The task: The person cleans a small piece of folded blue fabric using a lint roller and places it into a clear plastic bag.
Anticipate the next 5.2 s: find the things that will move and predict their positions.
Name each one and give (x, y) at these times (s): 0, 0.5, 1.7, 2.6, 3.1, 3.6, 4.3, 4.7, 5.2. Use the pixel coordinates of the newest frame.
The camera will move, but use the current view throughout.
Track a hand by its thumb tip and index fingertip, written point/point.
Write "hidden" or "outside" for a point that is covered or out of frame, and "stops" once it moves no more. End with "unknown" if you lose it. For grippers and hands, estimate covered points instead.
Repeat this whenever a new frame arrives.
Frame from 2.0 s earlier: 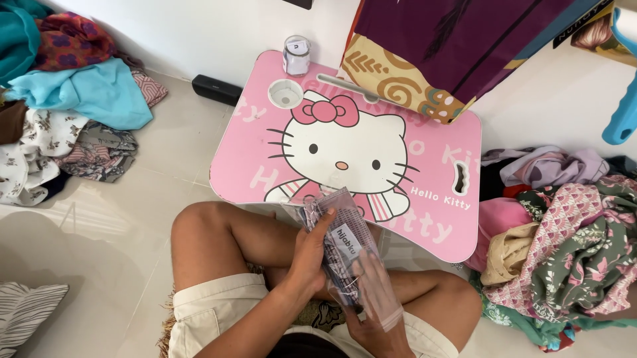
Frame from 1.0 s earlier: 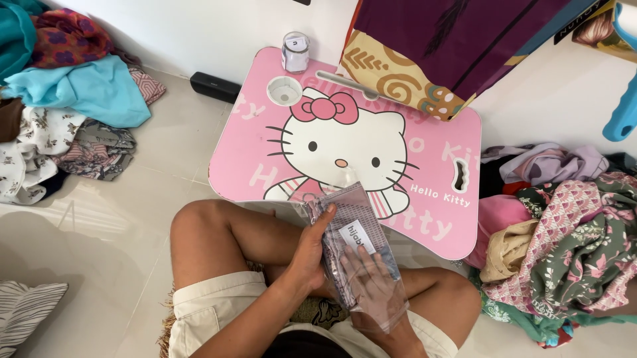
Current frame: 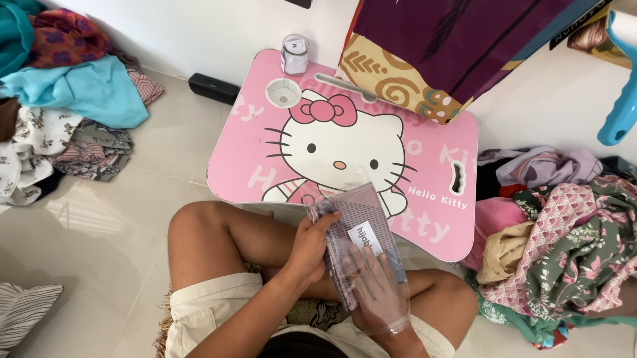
clear plastic bag with white label: (359, 251) (364, 254) (363, 256) (368, 253) (364, 260) (361, 257) (359, 246) (359, 241) (337, 210)
folded blue patterned fabric: (355, 244) (360, 246) (362, 247) (363, 238) (361, 253) (359, 245) (351, 230) (352, 230) (332, 205)
left hand: (338, 212)/(339, 219) (354, 227)/(358, 227) (339, 233)/(368, 238) (342, 222)/(365, 227) (326, 207)/(343, 217) (343, 228)/(361, 233) (330, 211)/(346, 211) (331, 215)/(347, 215) (308, 206)/(326, 193)
right hand: (354, 288)/(345, 258) (357, 280)/(354, 257) (347, 283)/(344, 257) (356, 278)/(348, 250) (350, 279)/(338, 274) (340, 290)/(337, 259) (360, 307)/(355, 266) (370, 270)/(362, 254) (389, 301)/(373, 250)

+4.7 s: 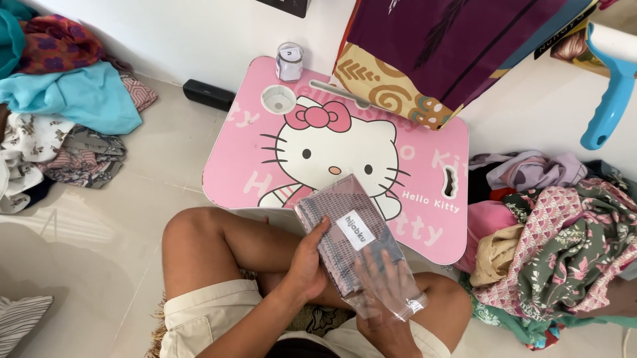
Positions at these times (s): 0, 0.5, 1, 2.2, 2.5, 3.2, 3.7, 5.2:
clear plastic bag with white label: (355, 246) (334, 214) (340, 218) (364, 158) (362, 167) (363, 179) (364, 185) (360, 192)
folded blue patterned fabric: (348, 235) (329, 210) (338, 217) (367, 155) (365, 162) (366, 172) (366, 176) (363, 184)
left hand: (328, 220)/(343, 220) (306, 211)/(323, 198) (301, 224)/(319, 209) (307, 209)/(299, 191) (309, 217)/(322, 195) (347, 242)/(350, 211) (326, 224)/(336, 217) (315, 223)/(322, 220)
right hand: (366, 274)/(358, 258) (386, 304)/(369, 254) (365, 248)/(362, 236) (381, 205)/(370, 171) (375, 244)/(374, 209) (368, 226)/(360, 208) (388, 237)/(385, 223) (382, 241)/(376, 236)

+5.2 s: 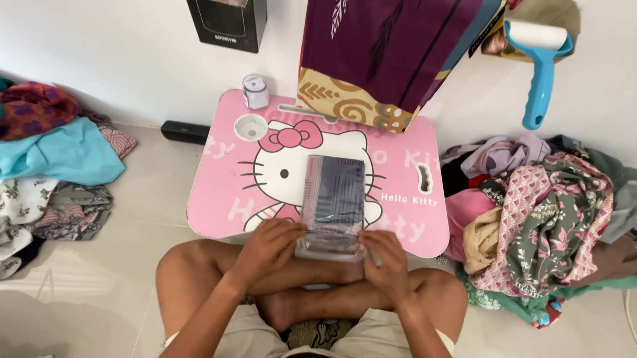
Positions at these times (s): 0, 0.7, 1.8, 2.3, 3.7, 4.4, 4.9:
clear plastic bag with white label: (333, 202) (334, 207) (333, 206) (335, 199) (343, 203) (349, 202) (336, 208)
folded blue patterned fabric: (335, 194) (335, 196) (334, 196) (336, 195) (343, 200) (349, 202) (336, 208)
left hand: (297, 238)/(303, 234) (300, 238)/(304, 239) (298, 242)/(302, 242) (297, 229)/(295, 230) (315, 232)/(314, 225) (331, 164)/(327, 165) (327, 164)/(323, 169)
right hand: (364, 245)/(358, 241) (363, 248)/(356, 248) (362, 248)/(358, 249) (364, 243)/(363, 238) (369, 243)/(369, 234) (390, 175)/(388, 175) (367, 180)/(372, 181)

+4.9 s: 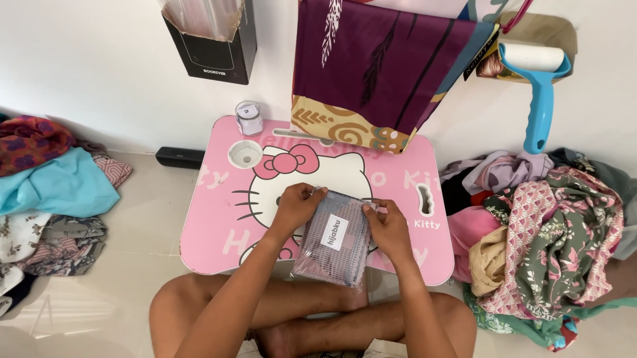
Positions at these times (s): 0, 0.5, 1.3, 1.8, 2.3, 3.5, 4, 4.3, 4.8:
clear plastic bag with white label: (334, 238) (324, 235) (324, 221) (321, 217) (321, 216) (320, 212) stops
folded blue patterned fabric: (334, 238) (324, 235) (324, 219) (321, 213) (321, 210) (320, 206) stops
left hand: (323, 192)/(320, 196) (332, 188)/(322, 188) (337, 235)/(321, 206) stops
right hand: (365, 207)/(371, 207) (334, 214)/(334, 198) (326, 207)/(323, 186) stops

